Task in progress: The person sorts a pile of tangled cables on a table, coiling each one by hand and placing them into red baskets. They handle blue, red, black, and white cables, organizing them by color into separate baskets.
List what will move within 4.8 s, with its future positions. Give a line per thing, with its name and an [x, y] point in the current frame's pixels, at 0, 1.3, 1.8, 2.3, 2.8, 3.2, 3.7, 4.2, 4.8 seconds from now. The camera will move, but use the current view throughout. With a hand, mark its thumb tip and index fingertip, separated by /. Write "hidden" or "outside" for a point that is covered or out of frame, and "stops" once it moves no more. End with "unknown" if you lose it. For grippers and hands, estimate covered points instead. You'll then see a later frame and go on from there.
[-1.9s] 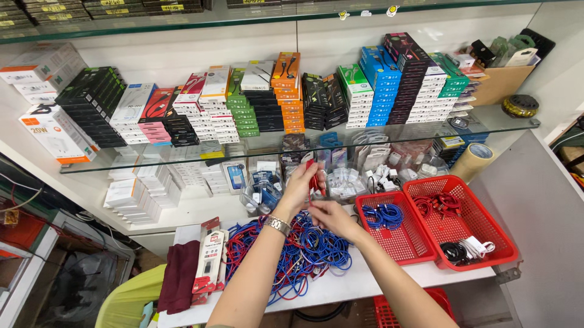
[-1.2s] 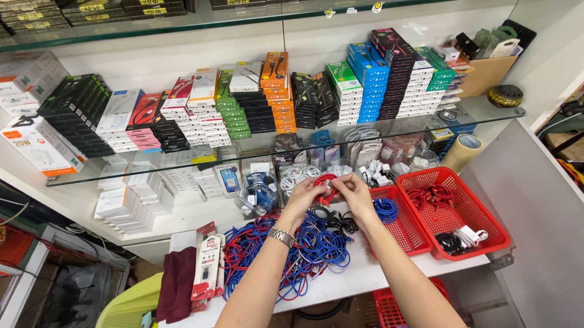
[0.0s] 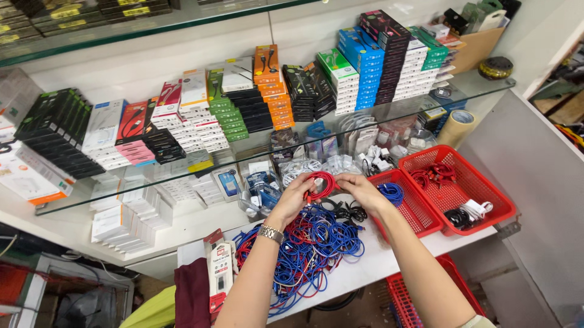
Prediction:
red cable: [320, 184] [423, 186] [424, 173] stops
blue cable: hidden hidden hidden hidden hidden hidden hidden [274, 210] [286, 182]
left hand: [313, 181]/[320, 176] [415, 181]/[416, 181] [415, 177]/[414, 179] [411, 164]/[411, 164] [348, 159]/[350, 158] [292, 181]/[295, 179] [263, 209]/[268, 208] [276, 210]/[279, 209] [255, 176]/[257, 174]
right hand: [339, 184]/[330, 181] [426, 195]/[427, 196] [425, 177]/[429, 174] [421, 157]/[423, 154] [358, 154]/[357, 151] [304, 187]/[301, 183] [290, 236]/[286, 227] [279, 207]/[279, 202] [313, 178]/[308, 188]

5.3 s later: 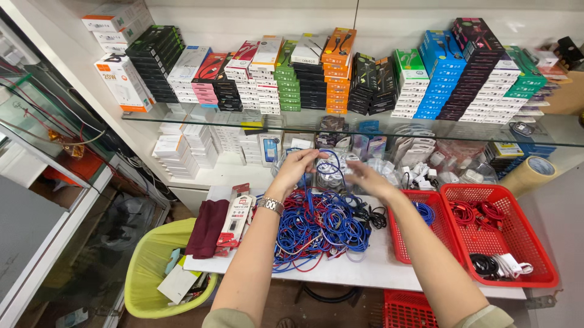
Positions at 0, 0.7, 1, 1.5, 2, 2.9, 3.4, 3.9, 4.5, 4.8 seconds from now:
blue cable: [328, 166] [327, 148] [305, 153] [296, 161] [295, 154] [330, 170] [328, 157] [335, 181] [333, 167] [323, 166]
left hand: [318, 150]/[327, 156] [271, 168]/[275, 170] [326, 162]/[326, 162] [270, 146]/[284, 149] [314, 150]/[322, 147] [324, 169]/[328, 174] [305, 154]/[311, 163] [314, 184]/[314, 190] [314, 181]/[315, 191] [312, 164]/[319, 180]
right hand: [345, 177]/[347, 165] [379, 136]/[370, 147] [334, 164]/[330, 174] [345, 187]/[347, 196] [348, 196]/[346, 173] [351, 164]/[345, 161] [343, 175]/[340, 161] [341, 173]/[339, 162] [351, 164]/[350, 158] [342, 160]/[339, 161]

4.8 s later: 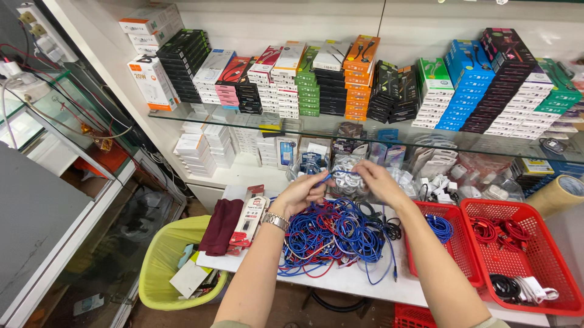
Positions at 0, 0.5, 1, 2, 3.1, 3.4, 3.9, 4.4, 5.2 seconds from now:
blue cable: [338, 173] [315, 167] [351, 168] [349, 168] [335, 173] [340, 181] [340, 158] [351, 165] [348, 167]
left hand: [326, 170]/[333, 186] [322, 156]/[328, 159] [342, 159]/[349, 166] [331, 148]/[338, 158] [331, 157]/[344, 157] [334, 177]/[335, 187] [351, 160]/[355, 165] [342, 150]/[349, 160] [350, 155]/[357, 159]
right hand: [357, 168]/[353, 168] [308, 206]/[308, 221] [356, 169]/[349, 169] [371, 165]/[364, 167] [334, 192]/[326, 197] [358, 181]/[354, 186] [335, 208]/[328, 212] [355, 189]/[347, 191] [351, 184]/[349, 183]

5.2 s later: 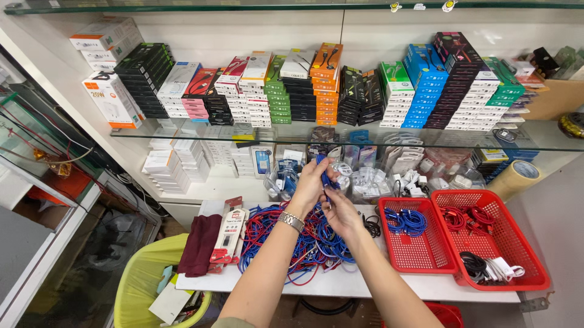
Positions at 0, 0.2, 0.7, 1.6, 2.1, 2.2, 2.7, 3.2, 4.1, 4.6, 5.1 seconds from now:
blue cable: [324, 172] [307, 167] [321, 173] [324, 180] [331, 191] [341, 195] [403, 213] [407, 222] [395, 218] stops
blue cable: hidden hidden hidden hidden hidden hidden hidden hidden [322, 224] [322, 184] [332, 175]
left hand: [324, 161]/[332, 164] [317, 161]/[320, 164] [327, 173]/[326, 177] [323, 184]/[321, 181] [327, 196]/[327, 191] [335, 200]/[339, 197] [392, 214]/[393, 208] [391, 220]/[391, 215] [295, 192]/[295, 191] [309, 186]/[312, 186] [318, 174]/[323, 174]
right hand: [329, 189]/[327, 188] [328, 192]/[324, 188] [333, 180]/[334, 174] [331, 179]/[336, 177] [338, 197]/[340, 194] [352, 204]/[353, 200] [408, 230]/[411, 229] [396, 236]/[400, 238] [323, 226]/[319, 215] [333, 174]/[335, 173] [343, 171]/[346, 159]

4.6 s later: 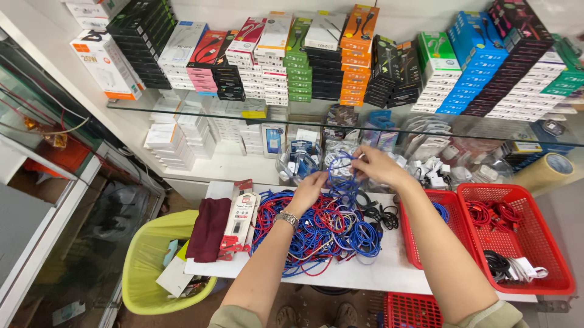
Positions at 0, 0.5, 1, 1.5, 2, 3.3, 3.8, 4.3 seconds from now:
blue cable: [340, 173] [354, 165] [329, 160] [324, 153] [348, 162] [328, 141] [356, 160] [330, 128]
left hand: [326, 175]/[329, 174] [339, 164]/[343, 163] [327, 159]/[323, 161] [282, 154]/[289, 150] [343, 168]/[343, 168] [316, 152]/[320, 155] [347, 149]/[351, 146] [283, 134]/[291, 139]
right hand: [354, 163]/[356, 162] [367, 162]/[370, 147] [358, 171]/[354, 172] [404, 161]/[406, 163] [350, 147]/[343, 155] [375, 165]/[372, 158] [349, 155]/[347, 168] [380, 149]/[373, 156]

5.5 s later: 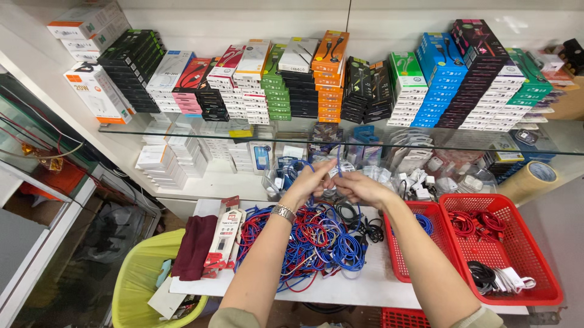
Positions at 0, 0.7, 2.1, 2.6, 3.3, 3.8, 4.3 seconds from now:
blue cable: [328, 168] [294, 150] [333, 176] [320, 168] [331, 189] [331, 194] [313, 174]
left hand: [328, 161]/[333, 164] [259, 139]/[269, 139] [316, 176]/[311, 196] [288, 181]/[297, 184] [318, 184]/[322, 197] [327, 189]/[328, 211] [331, 174]/[331, 186]
right hand: [336, 178]/[329, 188] [353, 180]/[350, 188] [335, 177]/[332, 179] [366, 175]/[366, 178] [355, 174]/[349, 175] [355, 184]/[348, 188] [336, 206]/[329, 213]

